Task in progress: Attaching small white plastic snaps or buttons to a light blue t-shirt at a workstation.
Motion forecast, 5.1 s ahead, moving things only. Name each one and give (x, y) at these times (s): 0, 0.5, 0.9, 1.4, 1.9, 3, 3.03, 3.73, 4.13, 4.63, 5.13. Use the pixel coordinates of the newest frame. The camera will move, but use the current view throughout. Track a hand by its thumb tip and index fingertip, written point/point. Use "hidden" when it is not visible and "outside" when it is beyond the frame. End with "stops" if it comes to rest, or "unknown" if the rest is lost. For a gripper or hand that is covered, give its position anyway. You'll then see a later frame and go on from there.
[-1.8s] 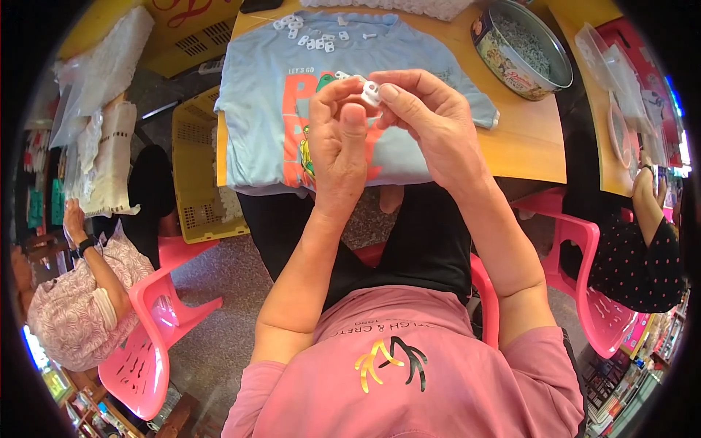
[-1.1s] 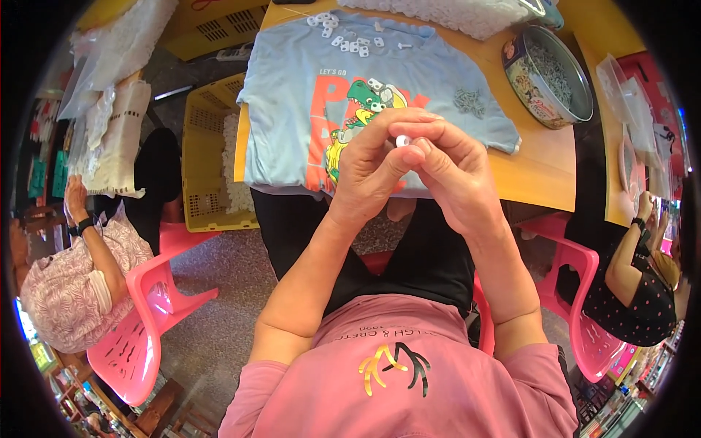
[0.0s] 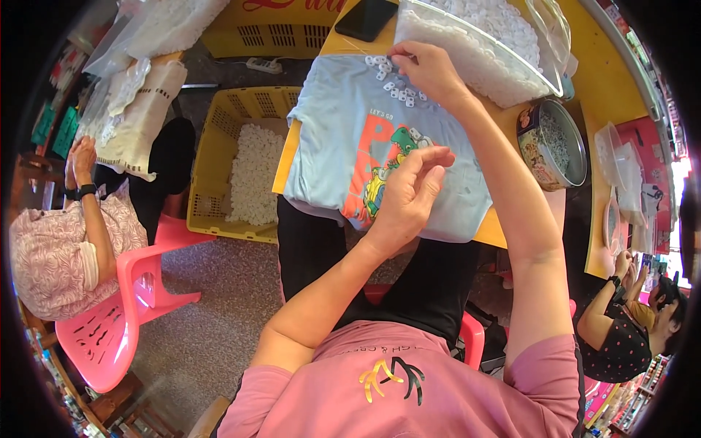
small white plastic insert: hidden hidden hidden (413, 133) (440, 119) (439, 160) (439, 160) (446, 180) (439, 156) (436, 159) (436, 162)
left hand: (441, 170)/(444, 153) (441, 172)/(447, 160) (441, 173)/(450, 163) (449, 182)/(457, 175) (448, 181)/(454, 175) (437, 170)/(435, 167) (438, 171)/(435, 169) (438, 177)/(442, 180) (426, 158)/(438, 161) (433, 161)/(434, 161) (432, 165)/(432, 163)
right hand: (396, 56)/(393, 49) (389, 79)/(379, 73) (412, 85)/(402, 76) (418, 136)/(418, 128) (445, 118)/(439, 115) (451, 162)/(441, 158) (450, 163)/(441, 159) (455, 180)/(447, 166) (449, 159)/(446, 156) (452, 162)/(457, 155) (479, 193)/(482, 187)

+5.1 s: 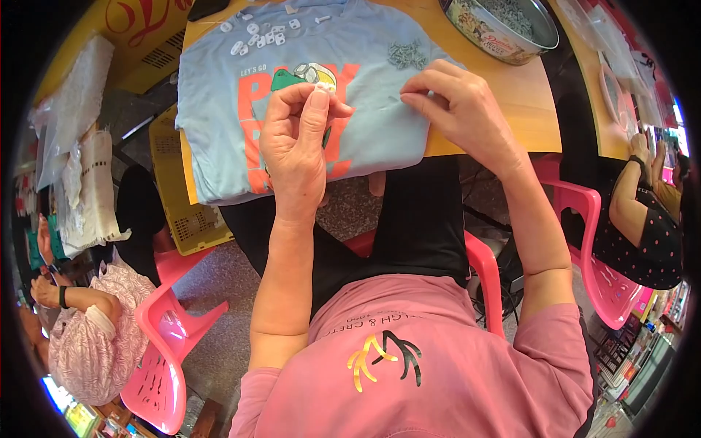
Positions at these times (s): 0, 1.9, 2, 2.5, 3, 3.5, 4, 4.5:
small white plastic insert: (324, 88) (348, 96) (348, 96) (352, 93) (348, 89) (353, 90) stops
left hand: (318, 94)/(322, 91) (351, 101)/(346, 104) (350, 101)/(346, 104) (347, 97)/(345, 99) (347, 94)/(344, 100) (350, 97)/(347, 101) stops
right hand: (413, 97)/(414, 89) (351, 86)/(362, 80) (351, 86)/(362, 79) (347, 77)/(356, 76) (353, 76)/(366, 82) (356, 74)/(374, 81) stops

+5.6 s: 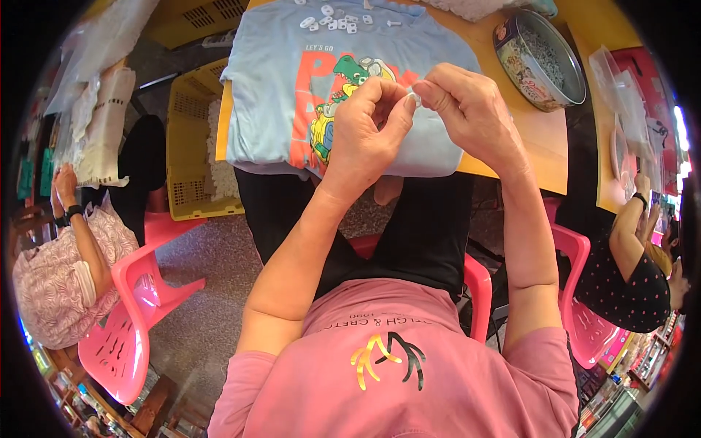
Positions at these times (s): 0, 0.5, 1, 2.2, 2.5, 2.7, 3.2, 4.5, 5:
small white plastic insert: (415, 99) (417, 104) hidden (412, 93) (410, 95) (403, 92) (403, 90) stops
left hand: (413, 101)/(407, 104) (414, 103)/(407, 105) (415, 101)/(410, 103) (410, 98)/(406, 97) (407, 102)/(406, 93) (400, 98)/(399, 91) (390, 88)/(396, 85) (405, 91)/(402, 92) (405, 89)/(403, 93)
right hand: (418, 88)/(432, 89) (417, 95)/(435, 96) (414, 89)/(432, 95) (427, 65)/(430, 98) (398, 67)/(411, 96) (392, 71)/(409, 88) (397, 64)/(393, 72) (417, 84)/(411, 81) (417, 80)/(414, 83)

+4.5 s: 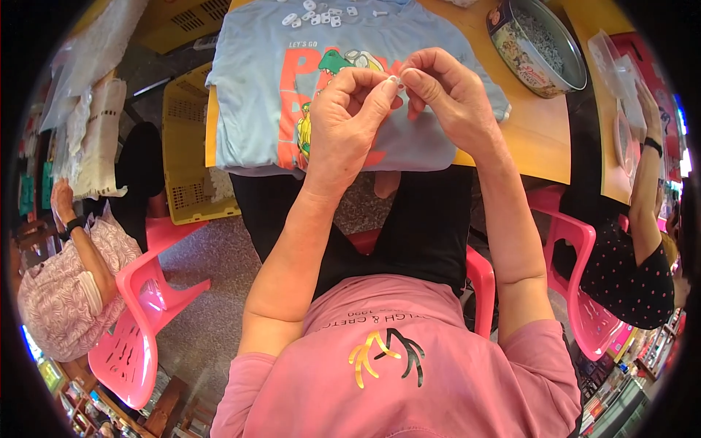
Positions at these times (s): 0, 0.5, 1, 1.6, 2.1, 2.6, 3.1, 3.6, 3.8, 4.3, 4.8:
right hand: (406, 75)/(401, 72) (406, 71)/(404, 74) (407, 73)/(404, 75) (401, 77)/(400, 78) (417, 75)/(403, 78) (412, 81)/(416, 74) (411, 82)/(422, 82) (403, 85)/(401, 80) (405, 82)/(406, 77) (409, 85)/(418, 80) (411, 90)/(415, 89)

